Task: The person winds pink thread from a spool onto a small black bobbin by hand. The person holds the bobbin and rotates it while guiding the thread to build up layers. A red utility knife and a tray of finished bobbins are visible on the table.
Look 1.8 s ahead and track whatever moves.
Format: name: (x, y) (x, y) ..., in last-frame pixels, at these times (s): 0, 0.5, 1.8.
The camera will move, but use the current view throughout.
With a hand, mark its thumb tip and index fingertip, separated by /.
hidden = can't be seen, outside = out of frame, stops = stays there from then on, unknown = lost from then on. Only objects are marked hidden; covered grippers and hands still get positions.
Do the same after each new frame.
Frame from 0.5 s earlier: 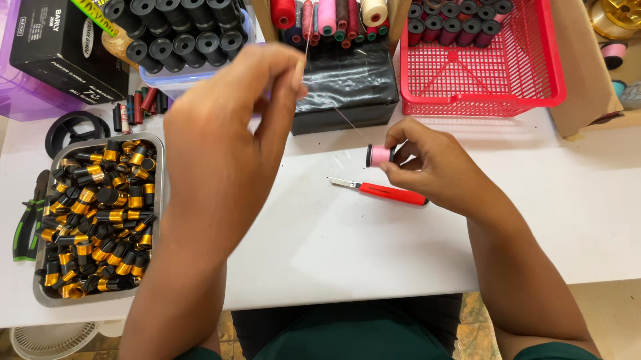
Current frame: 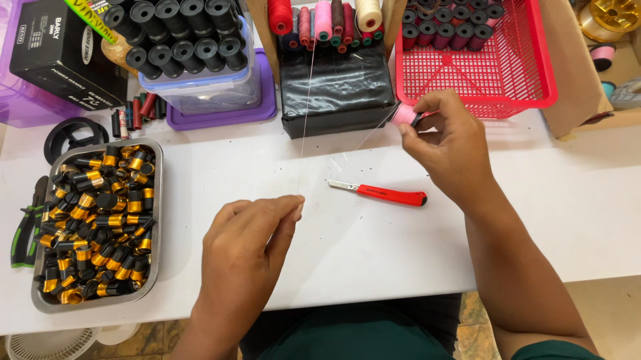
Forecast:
small black bobbin wound with pink thread: (406, 116) (423, 109) (393, 132)
pink thread strand: (303, 150) (308, 137) (296, 113)
left hand: (291, 212)/(297, 205) (304, 200)/(305, 204) (286, 151)/(290, 147)
right hand: (405, 129)/(418, 114) (431, 113)/(441, 106) (393, 147)/(403, 136)

